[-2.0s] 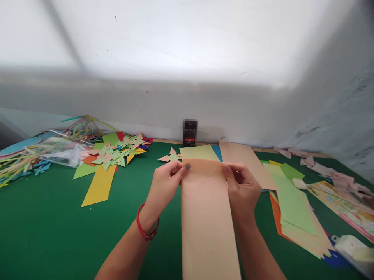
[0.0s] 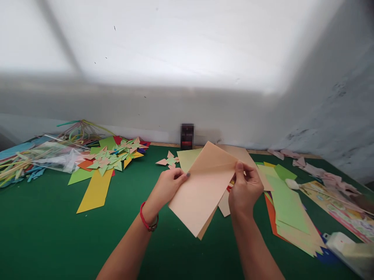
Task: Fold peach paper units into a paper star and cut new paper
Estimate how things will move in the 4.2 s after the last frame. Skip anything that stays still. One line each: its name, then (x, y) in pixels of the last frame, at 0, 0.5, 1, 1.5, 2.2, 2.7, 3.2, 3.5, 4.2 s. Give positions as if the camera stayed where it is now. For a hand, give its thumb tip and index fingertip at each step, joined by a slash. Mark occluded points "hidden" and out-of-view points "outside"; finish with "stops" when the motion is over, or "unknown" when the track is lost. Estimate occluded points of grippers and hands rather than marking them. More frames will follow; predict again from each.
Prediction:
peach paper sheet: (204, 187) (211, 185) (211, 182) (198, 194) (212, 225) (203, 208) (211, 221) (212, 201) (213, 194)
left hand: (189, 173)/(184, 184) (192, 173)/(189, 179) (192, 173)/(183, 186) (182, 172)/(181, 162) (187, 177)/(183, 191) (190, 174)/(191, 175) (198, 185)/(195, 200) (198, 187)/(195, 200) (196, 180)/(189, 191)
right hand: (239, 162)/(237, 165) (244, 161)/(241, 165) (244, 161)/(241, 165) (212, 174)/(211, 176) (220, 175)/(220, 178) (223, 173)/(222, 176) (235, 168)/(234, 173) (247, 165)/(245, 171) (253, 162)/(249, 167)

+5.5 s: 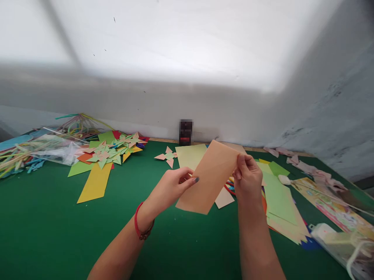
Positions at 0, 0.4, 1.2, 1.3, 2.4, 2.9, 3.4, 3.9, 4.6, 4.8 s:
peach paper sheet: (209, 178) (205, 189) (202, 196) (202, 197) (201, 205) (200, 199) (208, 199) (207, 206) (198, 215) (199, 218)
left hand: (196, 178)/(192, 184) (195, 178)/(189, 186) (192, 180)/(189, 190) (193, 184)/(188, 193) (188, 170)/(187, 178) (188, 170)/(184, 181) (195, 179)/(192, 189) (196, 188)/(195, 193) (190, 171)/(190, 176) (187, 168)/(188, 173)
right hand: (241, 154)/(239, 159) (235, 156)/(233, 160) (230, 157)/(229, 160) (230, 157)/(229, 161) (225, 161)/(221, 166) (217, 166)/(217, 177) (209, 171)/(209, 176) (205, 174)/(205, 179) (203, 182)/(200, 184) (203, 181)/(200, 181)

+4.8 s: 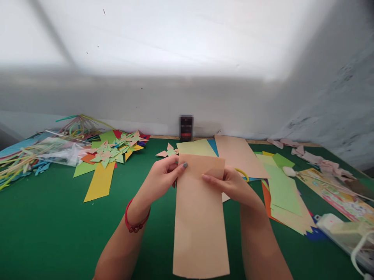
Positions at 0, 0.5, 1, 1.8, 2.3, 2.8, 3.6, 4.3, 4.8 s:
peach paper sheet: (200, 213) (198, 205) (197, 201) (197, 195) (200, 192) (205, 188) (215, 167) (209, 173) (212, 167)
left hand: (187, 165)/(189, 169) (187, 164)/(187, 171) (185, 161)/(184, 172) (178, 153)/(176, 166) (187, 163)/(184, 172) (190, 168)/(188, 178) (196, 168)/(195, 174) (198, 166)/(197, 169) (194, 162)/(193, 167)
right hand: (204, 177)/(201, 176) (204, 174)/(212, 182) (209, 165)/(215, 179) (207, 165)/(210, 177) (211, 158)/(206, 167) (218, 155)/(212, 160) (236, 148)/(228, 148) (226, 150)/(220, 156) (232, 148)/(225, 150)

